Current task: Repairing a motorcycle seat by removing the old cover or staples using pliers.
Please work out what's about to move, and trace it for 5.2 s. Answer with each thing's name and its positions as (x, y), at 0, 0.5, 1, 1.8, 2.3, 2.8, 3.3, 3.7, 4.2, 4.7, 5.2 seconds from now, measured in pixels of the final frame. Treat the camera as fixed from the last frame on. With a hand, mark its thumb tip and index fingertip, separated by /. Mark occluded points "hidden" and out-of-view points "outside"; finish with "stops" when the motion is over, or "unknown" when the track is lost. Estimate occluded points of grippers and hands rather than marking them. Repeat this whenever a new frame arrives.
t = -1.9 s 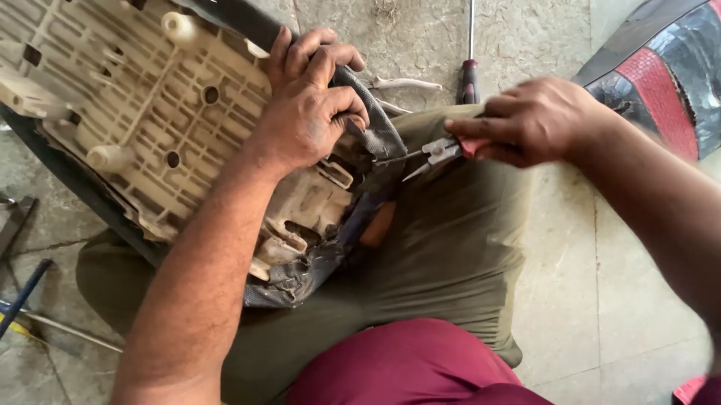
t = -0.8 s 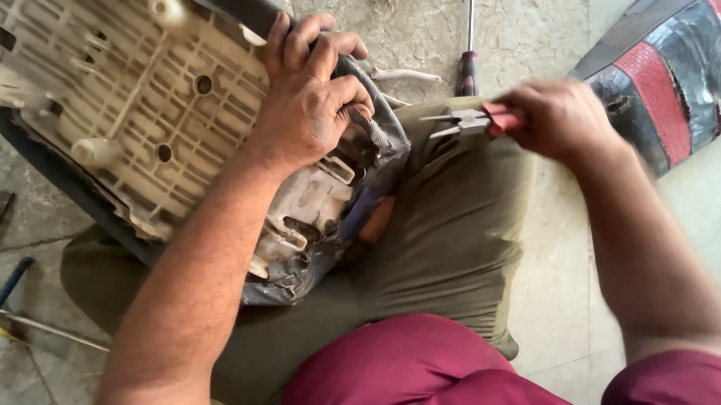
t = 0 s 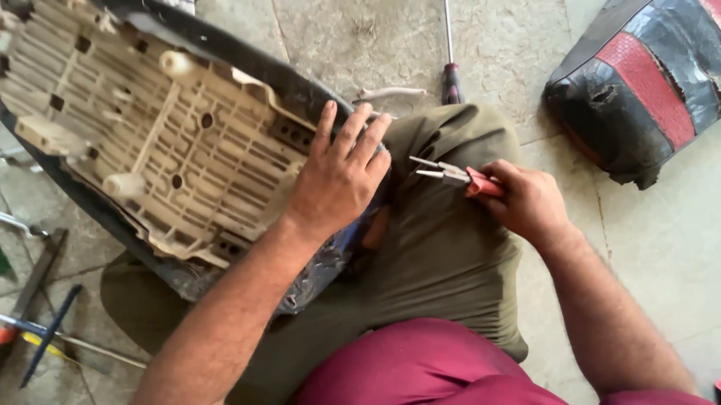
motorcycle seat with beige plastic base: (197, 152) (203, 154) (203, 154) (200, 149) (188, 128) (179, 131) (229, 166) (309, 167) (317, 152) (307, 144) (283, 135)
red-handled needle-nose pliers: (462, 177) (459, 183) (455, 188) (473, 159) (438, 173) (427, 174) (542, 166) (611, 197) (556, 166) (551, 158) (542, 130)
left hand: (381, 164)/(375, 154) (377, 72)/(367, 79) outside (372, 137)/(328, 101) (371, 43)/(334, 60) (370, 43)/(334, 57) (357, 39)/(321, 85) outside/(451, 2) (507, 55)/(444, 30) (494, 52)/(433, 32) (486, 49)/(432, 29)
right hand: (474, 195)/(485, 174) (474, 196)/(481, 177) (469, 194)/(482, 184) (474, 184)/(492, 176) (461, 203)/(454, 164) (449, 207)/(442, 169) (550, 194)/(554, 159) (631, 230)/(633, 188) (579, 200)/(584, 160) (577, 194)/(583, 150) (562, 161)/(565, 109)

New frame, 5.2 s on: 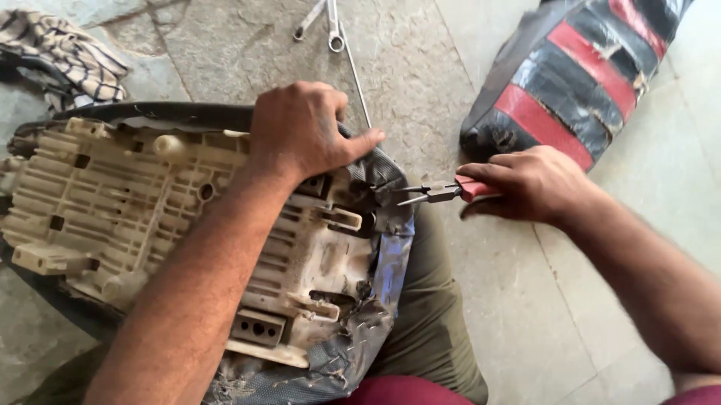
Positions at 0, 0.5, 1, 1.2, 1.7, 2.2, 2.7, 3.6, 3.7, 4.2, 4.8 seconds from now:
motorcycle seat with beige plastic base: (214, 239) (210, 233) (217, 240) (221, 240) (257, 253) (292, 247) (285, 247) (249, 251) (250, 255) (268, 244) (299, 220)
red-handled needle-nose pliers: (448, 190) (437, 167) (432, 167) (464, 180) (468, 191) (468, 214) (473, 240) stops
left hand: (382, 137)/(337, 127) (380, 131)/(329, 125) (383, 139)/(333, 126) (380, 138)/(327, 129) (402, 231)/(378, 150) (416, 194)/(396, 198) (417, 212)/(403, 204) (363, 149)/(350, 146) (366, 157)/(351, 153) (366, 169)/(350, 166) (344, 200)/(336, 178)
right hand: (471, 213)/(461, 170) (434, 165)/(448, 151) (416, 157)/(439, 151) (455, 196)/(467, 186) (462, 211)/(473, 196) (463, 237)/(488, 215) (472, 195)/(505, 165) (422, 146)/(420, 149) (417, 147)/(416, 143) (377, 175)/(376, 157) (357, 132)/(360, 136)

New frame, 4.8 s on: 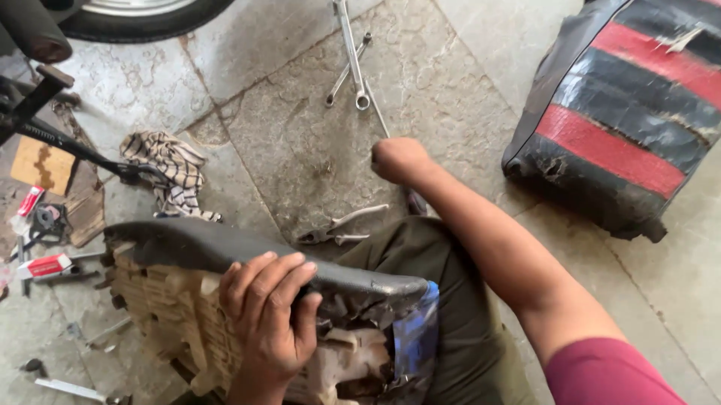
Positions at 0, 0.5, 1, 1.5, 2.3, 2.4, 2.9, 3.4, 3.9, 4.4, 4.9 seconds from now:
motorcycle seat with beige plastic base: (270, 321) (264, 348) (245, 349) (239, 347) (262, 321) (262, 309) (251, 319) (221, 361) (198, 369) stops
combination pliers with faded pink handles: (338, 228) (338, 228) (338, 228) (338, 228) (338, 228) (338, 228) (338, 228) (320, 244) outside outside outside
left hand: (316, 291)/(309, 267) (387, 317)/(335, 244) (373, 288)/(340, 246) (372, 284)/(345, 246) (383, 317)/(335, 296) (373, 322)/(323, 306) (370, 315)/(324, 287) (361, 316)/(320, 289) (358, 314)/(320, 283) (365, 320)/(324, 288) (365, 318)/(321, 289)
right hand: (377, 163)/(383, 165) (377, 169)/(382, 164) (499, 283)/(524, 246) (482, 214)/(489, 203) (424, 222)/(417, 192) (430, 222)/(418, 191) (407, 193)/(403, 181) (375, 212)/(370, 208) (528, 334)/(505, 230) outside outside

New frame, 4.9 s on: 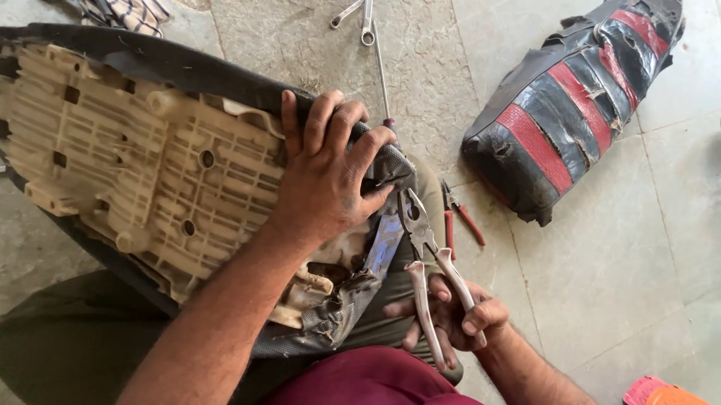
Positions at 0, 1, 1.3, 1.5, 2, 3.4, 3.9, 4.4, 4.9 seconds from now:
motorcycle seat with beige plastic base: (205, 182) (213, 186) (219, 186) (232, 192) (229, 174) (218, 208) (215, 206) (212, 200) (213, 189)
red-handled needle-nose pliers: (452, 204) (452, 204) (452, 204) (452, 204) hidden (471, 235) (451, 248) (442, 233) (440, 202)
combination pliers with faded pink handles: (428, 256) (449, 277) (522, 279) (500, 190) (377, 106) (451, 158) stops
left hand: (391, 188)/(387, 135) (397, 207)/(396, 147) (379, 203)/(380, 164) (378, 233)/(371, 201) (378, 221)/(373, 186) (388, 197)/(386, 139) (387, 205)/(384, 152) stops
right hand: (471, 324)/(445, 297) (485, 374)/(463, 337) (529, 343)/(517, 327) (514, 238)/(504, 217) (377, 129)/(372, 115) (473, 271)/(486, 243) (461, 279)/(467, 235) (456, 260)/(457, 220) (452, 196)/(449, 181)

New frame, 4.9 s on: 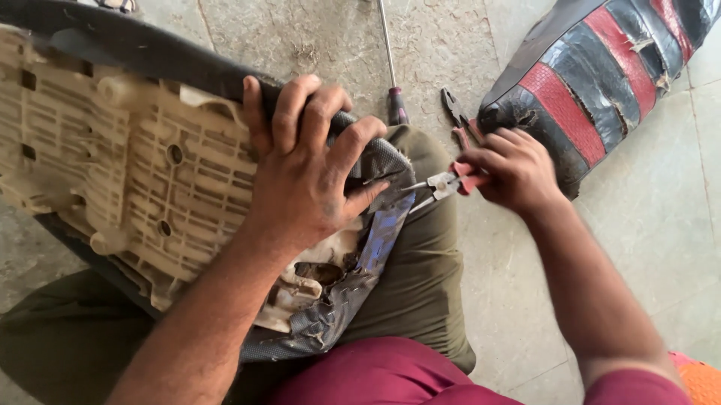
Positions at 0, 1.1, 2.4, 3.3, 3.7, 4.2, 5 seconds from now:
motorcycle seat with beige plastic base: (194, 182) (187, 196) (195, 188) (191, 204) (195, 208) (199, 205) (216, 207)
red-handled needle-nose pliers: (451, 182) (469, 206) (450, 168) (456, 229) (451, 242) (451, 216) (471, 202)
left hand: (386, 188)/(379, 132) (388, 193)/(378, 137) (382, 187)/(380, 137) (380, 190)/(376, 145) stops
right hand: (464, 173)/(462, 158) (474, 205)/(492, 188) (447, 131)/(481, 130) (468, 241)/(478, 214) (459, 251)/(473, 225) (459, 230)/(473, 194) (461, 180)/(486, 184)

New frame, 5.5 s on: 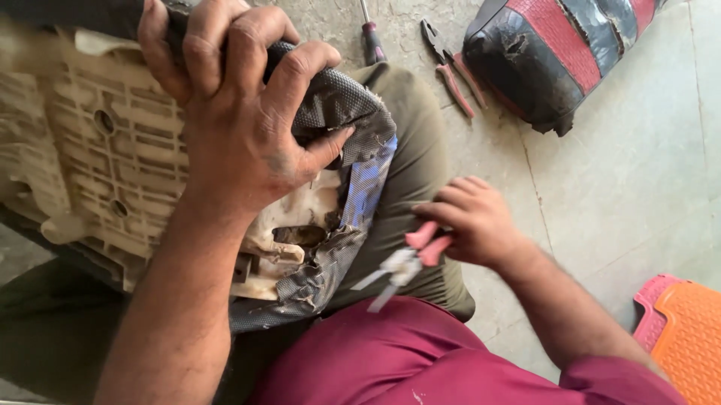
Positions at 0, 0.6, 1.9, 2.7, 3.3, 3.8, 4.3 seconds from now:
motorcycle seat with beige plastic base: (163, 152) (145, 161) (165, 136) (139, 142) (132, 136) (128, 127) (123, 139)
red-handled needle-nose pliers: (410, 259) (365, 248) outside (433, 196) (420, 173) (403, 167) (438, 190)
left hand: (331, 127)/(320, 69) (326, 132)/(316, 72) (345, 128)/(311, 75) (338, 117)/(324, 57) (351, 116)/(321, 69) (342, 122)/(323, 62) (342, 122)/(318, 65)
right hand: (425, 246)/(419, 209) (384, 230)/(382, 206) outside (452, 213)/(444, 181) (436, 179)/(439, 152) (416, 158)/(431, 133) (448, 199)/(453, 162)

